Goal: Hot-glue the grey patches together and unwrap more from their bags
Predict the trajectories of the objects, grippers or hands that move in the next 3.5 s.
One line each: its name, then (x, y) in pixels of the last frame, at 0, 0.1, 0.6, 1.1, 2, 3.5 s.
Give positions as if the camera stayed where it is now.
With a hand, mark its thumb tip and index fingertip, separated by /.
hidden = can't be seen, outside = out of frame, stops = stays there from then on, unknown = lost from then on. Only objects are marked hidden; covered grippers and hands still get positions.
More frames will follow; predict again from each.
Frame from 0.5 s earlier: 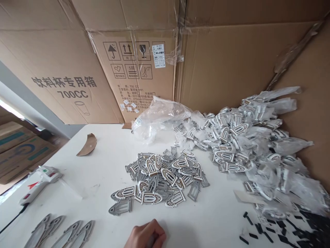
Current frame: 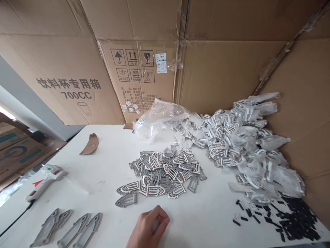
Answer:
plain grey patch: (156, 225) (155, 223) (146, 247) outside outside hidden
grey patch with white pattern: (176, 191) (176, 191) (176, 191) (180, 195) outside outside
left hand: (168, 216)/(166, 226) (167, 215)/(166, 225) (163, 238)/outside outside outside unknown

